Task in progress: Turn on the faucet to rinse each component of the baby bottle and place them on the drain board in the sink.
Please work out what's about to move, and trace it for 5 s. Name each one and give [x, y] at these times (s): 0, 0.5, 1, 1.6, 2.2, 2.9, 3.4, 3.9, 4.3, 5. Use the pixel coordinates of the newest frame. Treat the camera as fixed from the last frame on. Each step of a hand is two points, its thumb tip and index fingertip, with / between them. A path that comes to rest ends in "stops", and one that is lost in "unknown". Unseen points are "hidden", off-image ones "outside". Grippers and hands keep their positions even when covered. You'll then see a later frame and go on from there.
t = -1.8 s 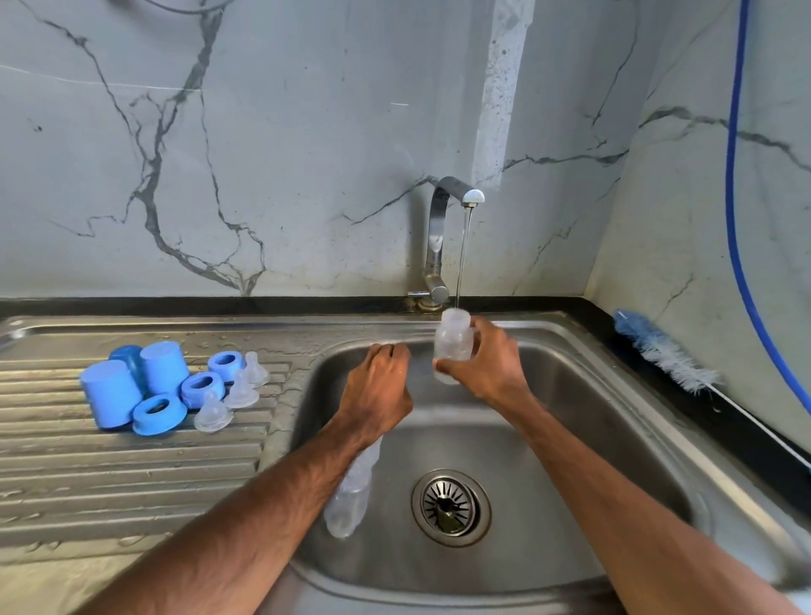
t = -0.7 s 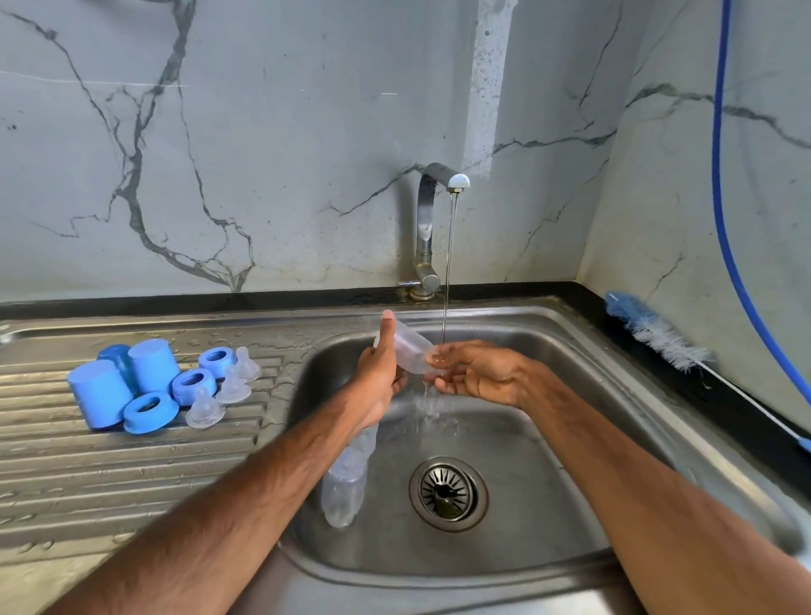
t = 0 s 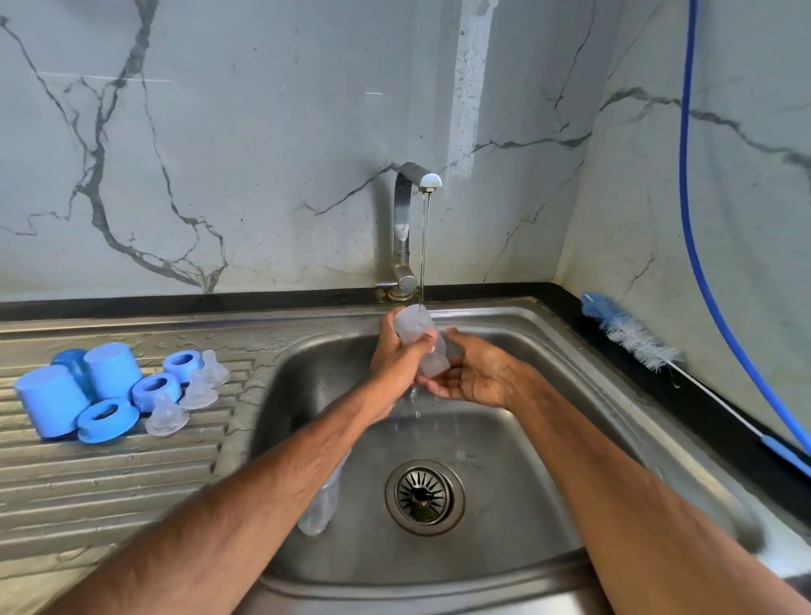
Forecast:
clear baby bottle: [421, 340] [424, 337] [428, 334] [449, 332] [440, 309] [406, 327] [411, 336] [414, 330] [412, 360] [419, 357]
left hand: [431, 330]/[411, 313] [407, 299]/[419, 314] [419, 299]/[423, 298] [449, 305]/[446, 297] [455, 297]/[437, 280] [413, 361]/[392, 313] [418, 376]/[399, 318] [406, 388]/[399, 334] [380, 381]/[398, 340] [387, 306]/[392, 295]
right hand: [443, 329]/[419, 366] [416, 313]/[401, 350] [438, 314]/[418, 352] [462, 318]/[440, 340] [454, 321]/[439, 330] [411, 325]/[420, 320] [409, 340]/[428, 322] [409, 352]/[427, 309] [418, 336]/[410, 374] [416, 353]/[438, 329]

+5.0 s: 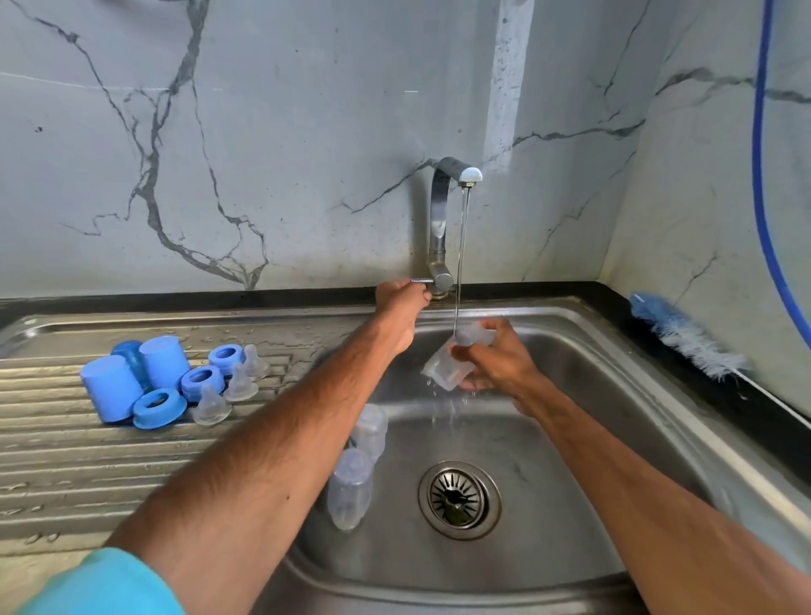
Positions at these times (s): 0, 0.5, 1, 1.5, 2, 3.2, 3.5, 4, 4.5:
clear baby bottle: [456, 358] [448, 349] [414, 340] [337, 310] [246, 296] [205, 305] stops
clear baby bottle with blue print: [370, 430] [370, 430] [370, 430] [370, 430] [370, 430] [366, 429] [375, 411] [473, 328] [470, 335]
chrome faucet handle: [424, 281] [440, 274] [441, 267] [441, 267] [441, 267] [441, 267] [441, 267] [441, 267] [444, 249]
left hand: [423, 305]/[427, 293] [430, 311]/[442, 290] [415, 354]/[399, 323] [337, 342]/[320, 290] [174, 311]/[187, 282] [298, 361]/[317, 357] [302, 367]/[322, 366] [372, 338]/[396, 309] [422, 286]/[450, 253]
right hand: [452, 353]/[475, 328] [453, 331]/[451, 349] [423, 324]/[392, 400] [330, 312]/[336, 303] [228, 306]/[257, 295] [381, 442]/[346, 408] [379, 432]/[365, 395] [458, 358]/[480, 331] [458, 365]/[485, 329]

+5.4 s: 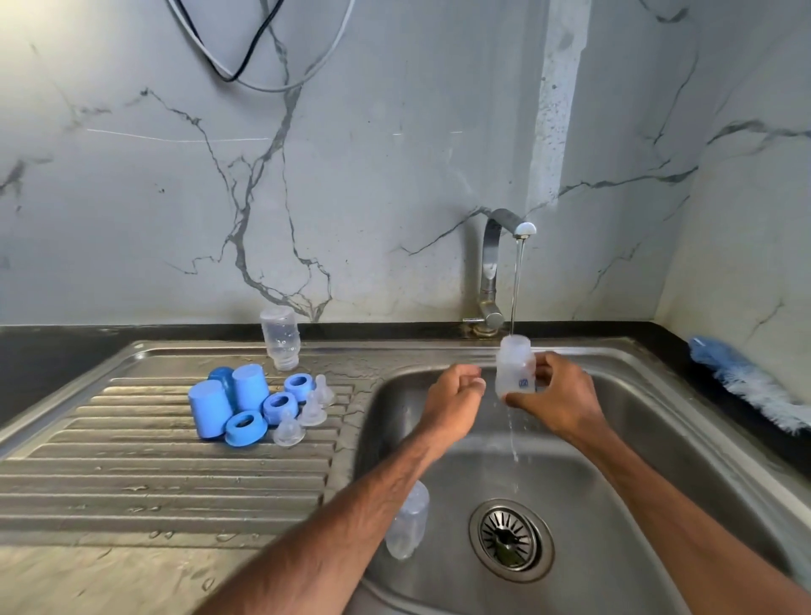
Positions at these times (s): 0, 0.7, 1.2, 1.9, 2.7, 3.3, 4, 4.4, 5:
clear baby bottle with blue print: [514, 368] [502, 369] [533, 369] [507, 389] [501, 389] [512, 350] [501, 399] [511, 393] [506, 377]
left hand: [482, 385]/[485, 375] [519, 362]/[508, 352] [506, 349]/[515, 366] [469, 376]/[475, 379] [471, 354]/[496, 371] [461, 367]/[475, 369] [473, 360]/[491, 372] [494, 376]/[507, 381] [499, 339]/[505, 338]
right hand: [502, 401]/[527, 362] [494, 410]/[506, 381] [549, 359]/[506, 370] [498, 404]/[512, 371] [507, 368]/[490, 404] [501, 373]/[524, 331] [503, 378]/[493, 417] [517, 374]/[496, 422] [496, 360]/[488, 379]

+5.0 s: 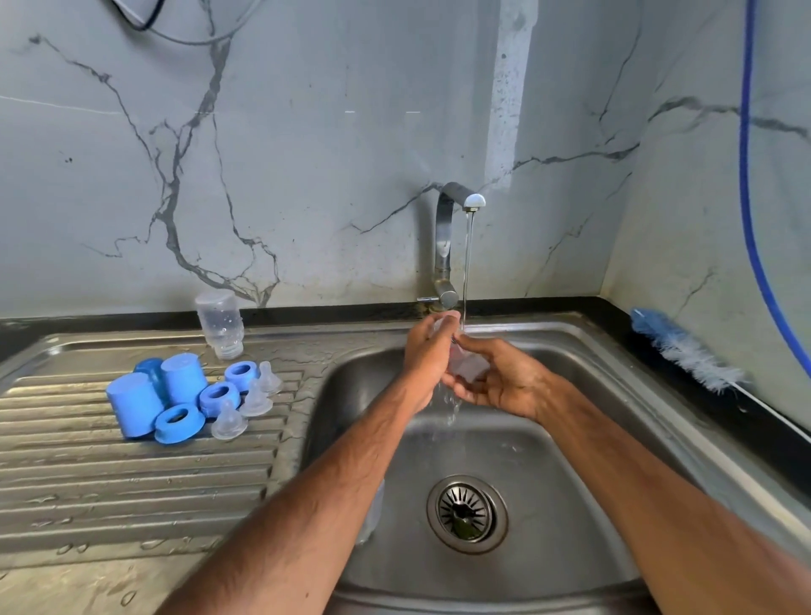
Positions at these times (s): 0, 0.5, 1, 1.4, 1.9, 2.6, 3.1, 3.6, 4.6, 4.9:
clear baby bottle with blue print: [461, 355] [465, 345] [473, 348] [482, 355] [452, 341] [460, 341] [472, 345] [476, 331] [469, 351] [466, 360]
chrome faucet handle: [431, 299] [431, 299] [431, 299] [431, 299] [431, 299] [431, 299] [431, 299] [431, 299] [438, 287] [450, 284]
left hand: [453, 316]/[459, 316] [465, 305]/[462, 315] [458, 304]/[464, 325] [473, 326]/[485, 344] [421, 332]/[436, 340] [448, 304]/[451, 328] [492, 321]/[474, 325] [458, 307]/[464, 303] [432, 303]/[437, 282] [434, 325]/[444, 263]
right hand: [450, 338]/[443, 357] [465, 325]/[448, 350] [491, 326]/[473, 350] [494, 331]/[494, 354] [433, 342]/[441, 327] [459, 329]/[459, 342] [493, 349]/[468, 358] [483, 320]/[457, 325] [460, 375]/[483, 338] [458, 381]/[479, 340]

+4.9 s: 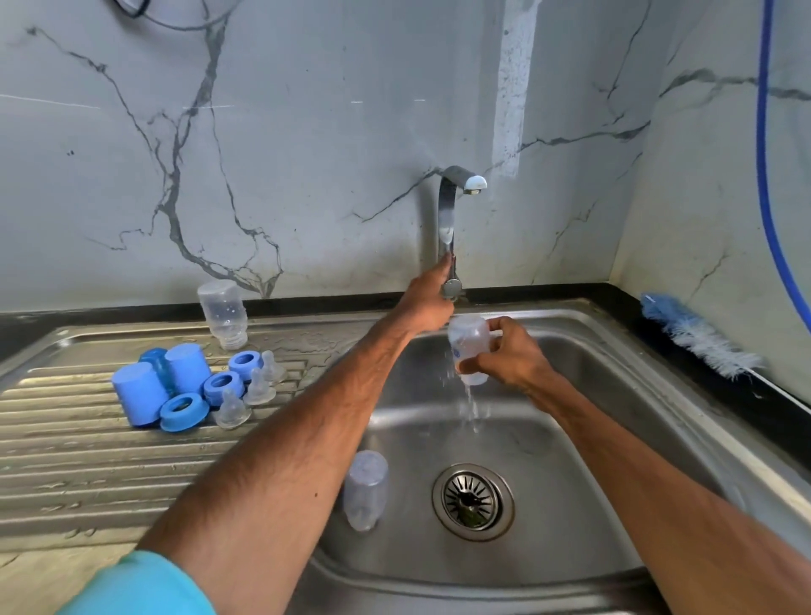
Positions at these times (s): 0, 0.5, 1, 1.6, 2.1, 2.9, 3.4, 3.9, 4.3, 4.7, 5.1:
clear baby bottle with blue print: [469, 347] [417, 344] [380, 309] [280, 306] [279, 314] stops
clear baby bottle: [365, 489] [365, 489] [365, 489] [365, 489] [365, 489] [487, 353] [482, 345] [463, 343] [462, 350] [460, 332] [460, 334]
chrome faucet handle: [452, 271] [449, 272] [449, 272] [449, 272] [449, 272] [449, 272] [451, 262] [433, 287] stops
left hand: [436, 312]/[446, 249] [342, 364]/[367, 338] [335, 363]/[349, 354] [273, 336]/[275, 313] [294, 350]/[305, 328] [382, 356]/[396, 332] [435, 294]/[456, 268] [414, 349]/[424, 297] [416, 395]/[428, 360] [413, 395]/[428, 373] [421, 391]/[426, 358]
right hand: [461, 369]/[482, 327] [395, 366]/[426, 324] [360, 338]/[393, 300] [270, 317]/[294, 294] [352, 411]/[354, 385] [470, 380]/[480, 346] [470, 373]/[490, 320] [452, 360]/[469, 320] [448, 372]/[471, 322] stops

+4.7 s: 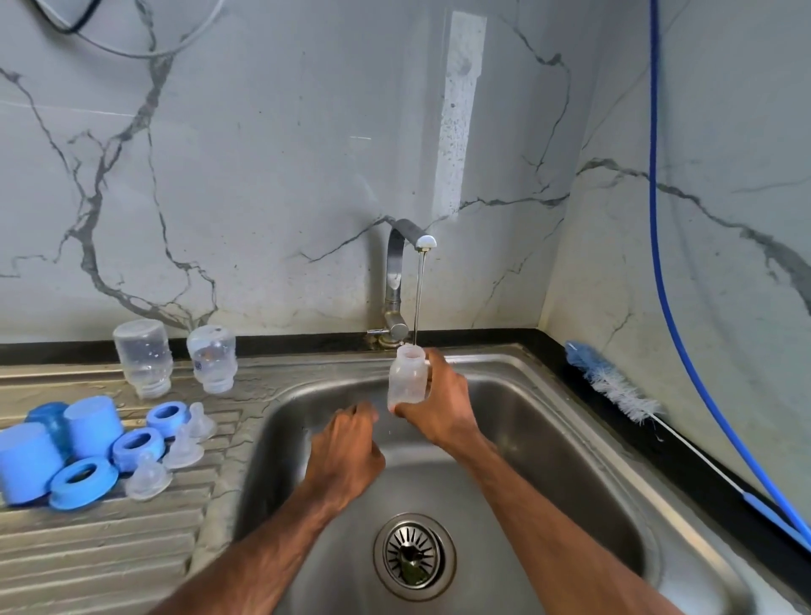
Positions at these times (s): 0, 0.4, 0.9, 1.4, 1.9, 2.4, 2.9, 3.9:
clear baby bottle: [407, 378] [406, 380] [413, 415] [407, 394] [406, 385] [406, 395] [397, 423] [407, 389]
left hand: [358, 444]/[373, 420] [366, 440]/[371, 404] [382, 387]/[402, 401] [362, 403]/[371, 410] [363, 408]/[367, 414] [361, 406]/[367, 413] [371, 394]/[385, 410] [366, 405]/[375, 412]
right hand: [394, 410]/[413, 367] [394, 414]/[417, 369] [414, 396]/[390, 436] [399, 419]/[415, 374] [399, 410]/[408, 375] [390, 412]/[413, 382] [395, 407]/[391, 437] [397, 411]/[418, 369]

